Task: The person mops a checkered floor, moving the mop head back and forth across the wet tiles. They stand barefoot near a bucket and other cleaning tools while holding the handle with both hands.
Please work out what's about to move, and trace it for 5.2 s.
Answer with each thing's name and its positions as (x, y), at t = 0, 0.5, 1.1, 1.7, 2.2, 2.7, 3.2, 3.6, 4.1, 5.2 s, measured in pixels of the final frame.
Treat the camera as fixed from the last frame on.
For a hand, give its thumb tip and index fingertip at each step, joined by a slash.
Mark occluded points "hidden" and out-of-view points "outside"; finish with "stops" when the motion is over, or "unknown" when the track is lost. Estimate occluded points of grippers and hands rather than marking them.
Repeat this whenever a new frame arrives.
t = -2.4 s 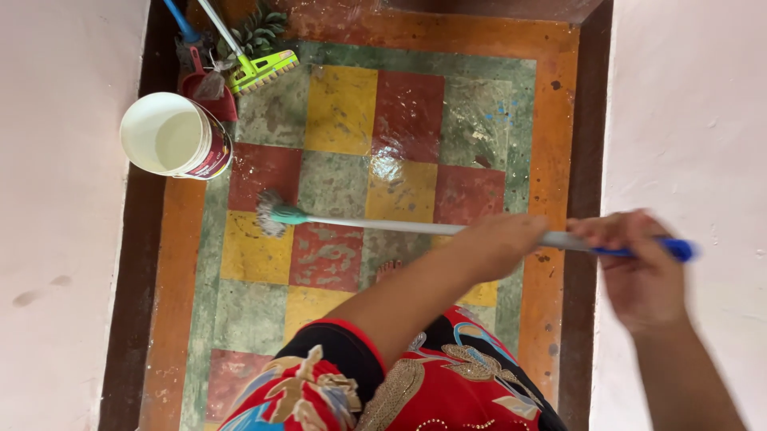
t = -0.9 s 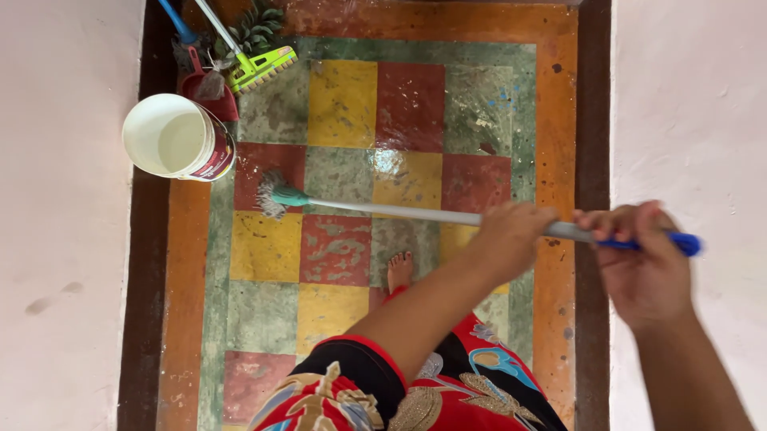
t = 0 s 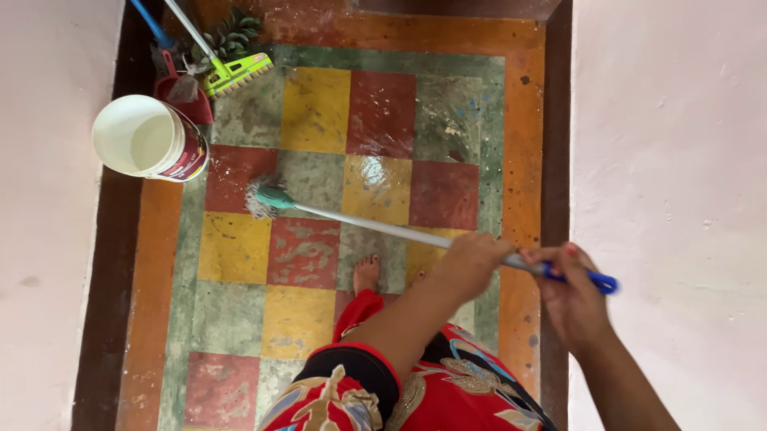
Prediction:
string mop with grey pole and blue grip: (419, 237) (438, 229) (468, 273) (392, 237) (440, 249) (420, 272) (345, 246) (368, 267) (377, 278) (379, 279)
left hand: (496, 260)/(509, 258) (516, 244)/(521, 231) (552, 309)/(561, 300) (458, 255)/(462, 249) (527, 269)/(552, 254) (501, 305)/(510, 300) (428, 276)/(419, 259) (479, 307)/(462, 285) (463, 317)/(456, 305) (477, 335)/(468, 316)
right hand: (569, 247)/(545, 262) (615, 220)/(590, 243) (695, 314)/(666, 353) (544, 248)/(528, 272) (722, 269)/(656, 301) (649, 320)/(601, 358) (481, 273)/(464, 294) (564, 306)/(537, 333) (536, 321)/(512, 350) (568, 347)/(540, 390)

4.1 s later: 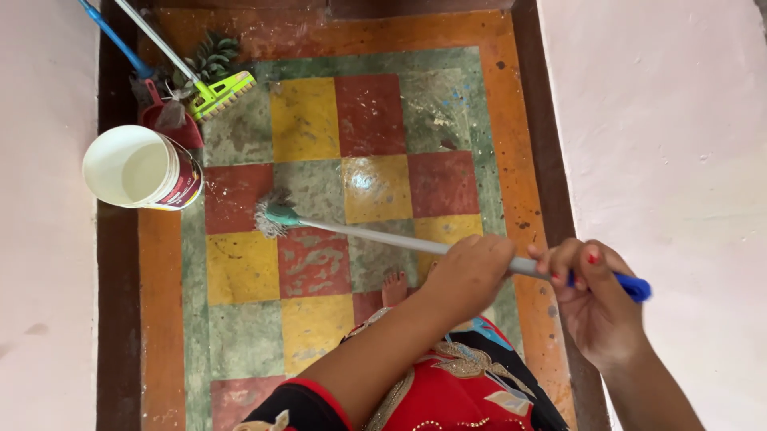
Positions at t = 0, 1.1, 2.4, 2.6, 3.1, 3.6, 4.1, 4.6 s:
string mop with grey pole and blue grip: (425, 245) (430, 244) (427, 237) (429, 251) (380, 235) (451, 234) (454, 240) (500, 224)
left hand: (512, 270)/(504, 260) (533, 280)/(522, 264) (534, 257)/(516, 241) (531, 282)/(511, 265) (463, 250)/(463, 240) (571, 254)/(558, 239) (555, 259)/(545, 249) (608, 234)/(615, 223)
right hand: (594, 249)/(575, 282) (636, 258)/(613, 309) (652, 211)/(613, 251) (628, 250)/(612, 298) (537, 224)/(524, 252) (699, 198)/(660, 258) (649, 227)/(630, 270) (758, 187)/(724, 249)

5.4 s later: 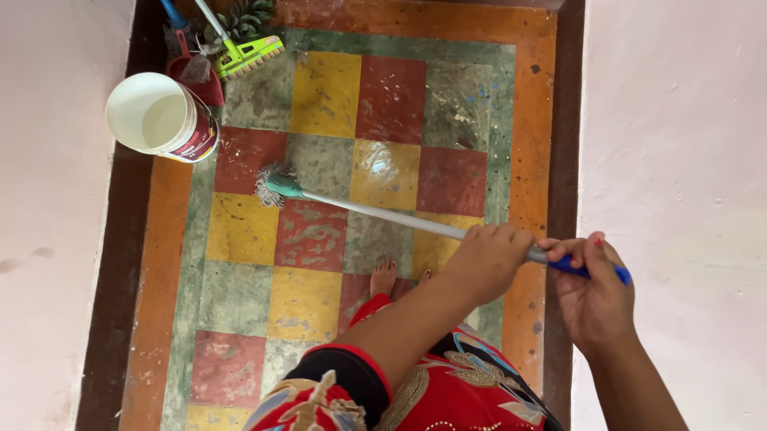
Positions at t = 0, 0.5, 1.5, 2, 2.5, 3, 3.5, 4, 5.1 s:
string mop with grey pole and blue grip: (431, 226) (472, 252) (437, 239) (515, 254) (511, 258) (451, 242) (482, 242) (509, 259) (485, 242)
left hand: (527, 258)/(524, 249) (579, 289)/(580, 271) (516, 265)/(528, 252) (628, 286)/(641, 272) (626, 294)/(627, 279) (545, 265)/(544, 260) (604, 273)/(601, 253) (637, 301)/(624, 289) (603, 269)/(595, 259)
right hand: (607, 236)/(588, 263) (710, 266)/(664, 306) (589, 248)/(571, 274) outside/(751, 330) outside/(726, 333) (626, 250)/(600, 280) (737, 252)/(683, 296) outside/(750, 341) (717, 246)/(699, 297)

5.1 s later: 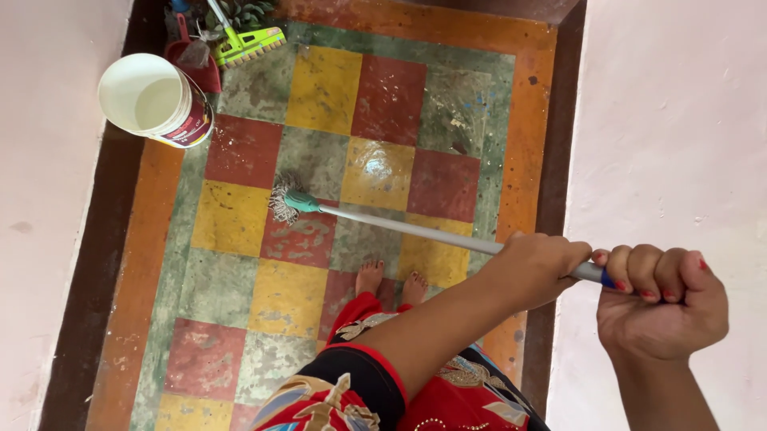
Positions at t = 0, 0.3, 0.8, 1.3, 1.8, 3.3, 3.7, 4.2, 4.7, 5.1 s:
string mop with grey pole and blue grip: (470, 243) (432, 233) (496, 237) (513, 278) (482, 235) (469, 244) (438, 254) (419, 271) (388, 266) (369, 261)
left hand: (583, 276)/(575, 266) (535, 264)/(535, 254) (616, 270)/(614, 260) (633, 337)/(629, 325) (589, 273)/(591, 263) (590, 309)/(576, 298) (555, 335)/(541, 318) (523, 361)/(512, 345) (480, 348)/(474, 338) (457, 335)/(452, 320)
right hand: (691, 259)/(671, 307) (623, 242)/(612, 283) (762, 262)/(730, 312) outside/(734, 393) (709, 271)/(684, 307) (713, 320)/(680, 360) (681, 351)/(637, 400) (614, 401)/outside (537, 389)/(519, 416) (507, 365)/(489, 390)

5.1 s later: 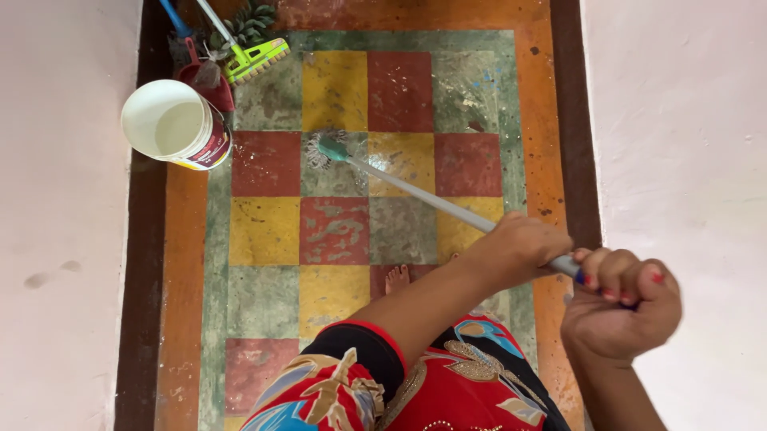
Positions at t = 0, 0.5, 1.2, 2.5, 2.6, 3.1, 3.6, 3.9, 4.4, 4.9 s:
string mop with grey pole and blue grip: (465, 215) (459, 212) (465, 215) (446, 201) (436, 196) (424, 178) (447, 202) (422, 157) (469, 167) (465, 167)
left hand: (567, 270)/(561, 256) (566, 259)/(553, 250) (576, 273)/(571, 263) (557, 252)/(546, 241) (543, 243)/(534, 230) (529, 211)/(523, 202) (552, 259)/(538, 249) (517, 199)/(504, 197) (595, 212)/(573, 209) (590, 223)/(563, 216)
right hand: (651, 272)/(631, 303) (652, 267)/(629, 300) (661, 280)/(649, 323) (623, 260)/(616, 301) (609, 250)/(597, 286) (591, 202)/(577, 241) (612, 275)/(595, 307) (557, 201)/(544, 218) (668, 219)/(651, 256) (678, 210)/(662, 252)

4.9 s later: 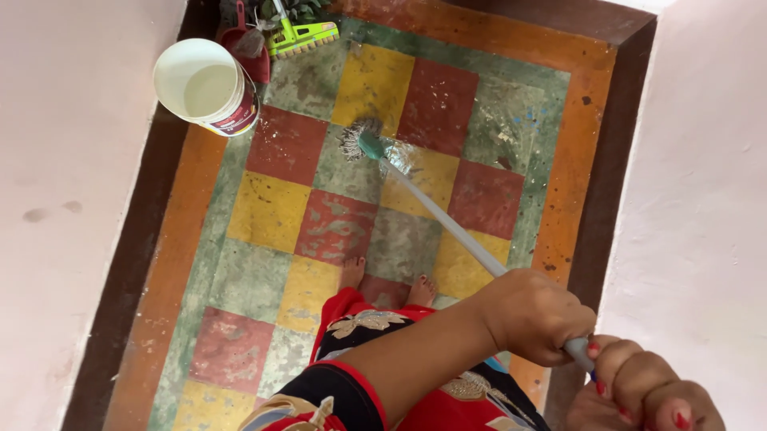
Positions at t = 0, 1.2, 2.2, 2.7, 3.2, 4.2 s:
string mop with grey pole and blue grip: (477, 250) (415, 255) (402, 211) (408, 237) (425, 245) (435, 292)
left hand: (589, 351)/(562, 333) (510, 378)/(492, 357) (479, 293)/(473, 282) (495, 343)/(488, 324) (505, 348)/(497, 326) (504, 407)/(504, 392)
right hand: (684, 395)/(653, 423) outside (523, 320)/(504, 341) (554, 380)/(521, 411) (576, 391)/(548, 415) outside

